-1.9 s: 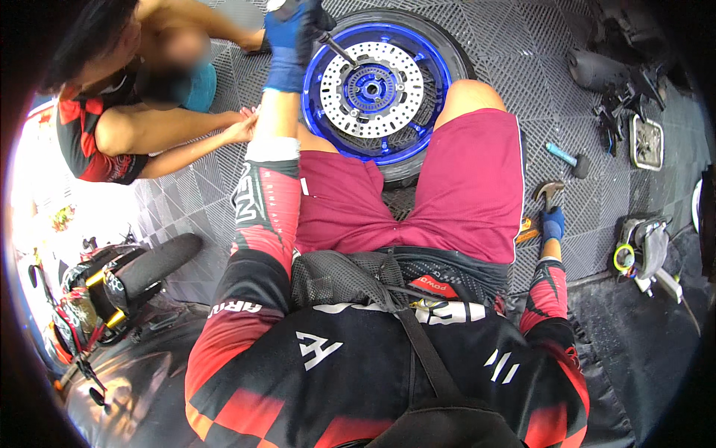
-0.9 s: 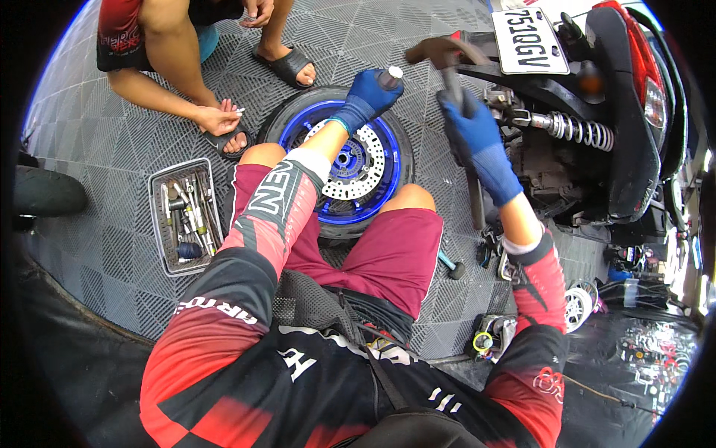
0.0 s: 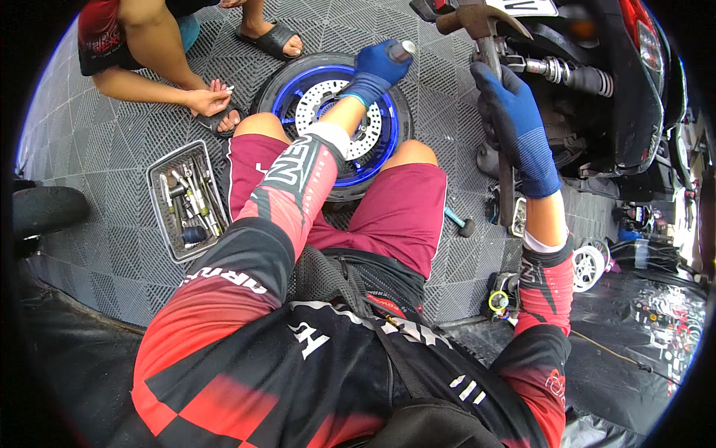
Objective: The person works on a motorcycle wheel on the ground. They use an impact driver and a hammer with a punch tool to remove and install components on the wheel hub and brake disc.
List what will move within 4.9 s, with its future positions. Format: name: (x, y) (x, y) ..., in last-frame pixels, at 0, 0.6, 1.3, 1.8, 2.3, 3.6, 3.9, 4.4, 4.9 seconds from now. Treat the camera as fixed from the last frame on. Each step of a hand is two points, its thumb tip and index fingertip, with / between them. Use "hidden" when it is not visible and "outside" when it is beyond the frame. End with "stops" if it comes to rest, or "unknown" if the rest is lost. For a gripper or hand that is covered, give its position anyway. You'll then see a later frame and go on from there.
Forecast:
rusty claw hammer: (499, 103) (448, 72) (568, 64) (485, 89) (451, 135) (442, 77) (447, 47) (438, 83) (457, 213)
steel manual impact driver with long bit: (384, 64) (359, 49) (355, 49) (363, 49) (356, 48) (362, 58) (362, 47) (358, 52) (368, 50)
left hand: (412, 55)/(400, 51) (387, 44)/(382, 49) (386, 40)/(375, 44) (390, 36)/(376, 34) (373, 44)/(365, 42) (391, 48)/(380, 53) (390, 44)/(377, 48) (387, 39)/(377, 42) (395, 51)/(387, 56)
right hand: (474, 64)/(476, 83) (410, 40)/(425, 56) (506, 6)/(524, 15) (454, 44)/(461, 66) (428, 114)/(429, 121) (410, 57)/(423, 70) (435, 32)/(446, 35) (431, 46)/(439, 55) (448, 206)/(454, 212)

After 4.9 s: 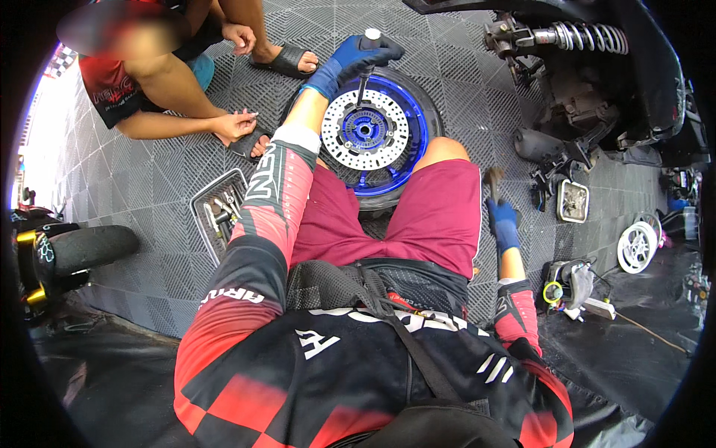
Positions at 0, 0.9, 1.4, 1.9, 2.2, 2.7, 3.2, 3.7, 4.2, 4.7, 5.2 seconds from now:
steel manual impact driver with long bit: (368, 58) (353, 58) (356, 60) (360, 58) (370, 54) (362, 63) (356, 67) (367, 65) (375, 56) (368, 62) (366, 52)
left hand: (395, 53)/(388, 59) (370, 69)/(354, 52) (368, 69)/(368, 49) (367, 58)/(360, 48) (376, 71)/(372, 53) (375, 74)/(373, 52) (350, 97)/(355, 89) (348, 95)/(354, 90) (367, 96)/(373, 86) (382, 75)/(382, 55) (378, 57)/(361, 45)
right hand: (486, 199)/(493, 205) (363, 58)/(382, 42) (350, 51)/(358, 41) (366, 43)/(364, 41) (361, 56)/(371, 55) (365, 58)/(361, 50) (358, 54)/(355, 55) (372, 63)/(388, 54) (358, 50)/(367, 46) (359, 52)/(368, 43) (369, 50)/(363, 31)

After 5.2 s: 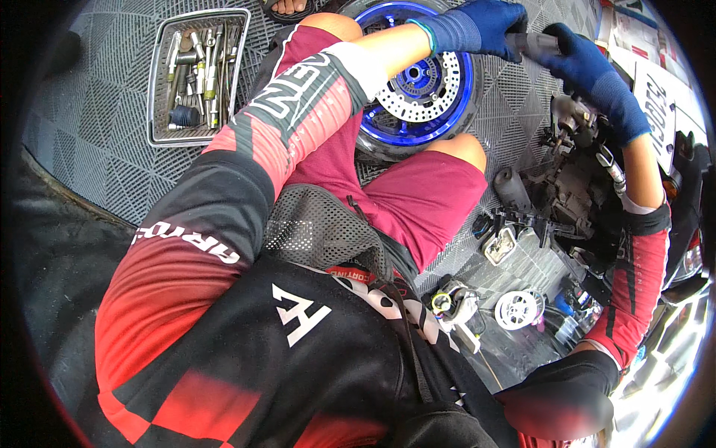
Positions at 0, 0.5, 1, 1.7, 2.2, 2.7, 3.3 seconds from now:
steel manual impact driver with long bit: (519, 44) (518, 50) (521, 42) (512, 45) (487, 56) (541, 137) (442, 237)
left hand: (521, 57)/(517, 30) (510, 71)/(515, 47) (509, 57)/(509, 30) (488, 67)/(493, 32) (433, 45)/(442, 43) (455, 108)/(461, 103) (418, 43)/(420, 34)
right hand: (533, 53)/(540, 32) (529, 55)/(534, 33) (536, 45)/(531, 21) (522, 35)/(521, 24) (469, 32)/(476, 41) (584, 154)/(579, 136) (458, 211)/(452, 203)

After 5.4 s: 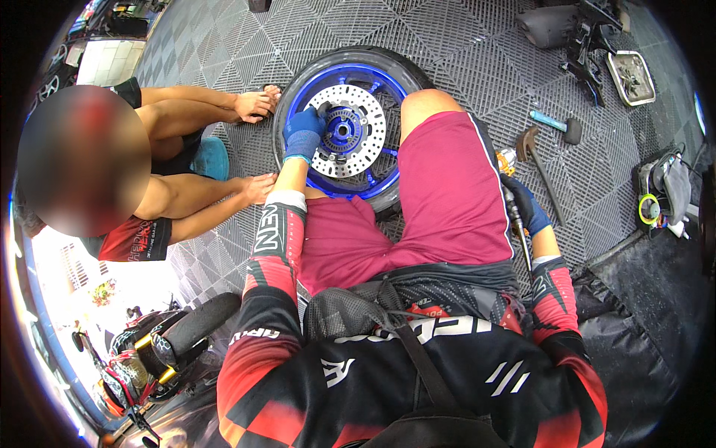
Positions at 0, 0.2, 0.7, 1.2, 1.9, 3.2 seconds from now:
steel manual impact driver with long bit: (518, 224) (518, 222) (517, 223) (517, 220) (511, 209) (476, 156)
left hand: (324, 112)/(312, 114) (322, 110)/(311, 111) (318, 104)/(307, 119) (313, 111)/(302, 113) (305, 112)/(299, 117) (463, 226)/(483, 240)
right hand: (505, 172)/(506, 190) (502, 173)/(502, 191) (502, 176)/(498, 193) (501, 178)/(495, 194) (503, 176)/(498, 191) (482, 48)/(451, 53)

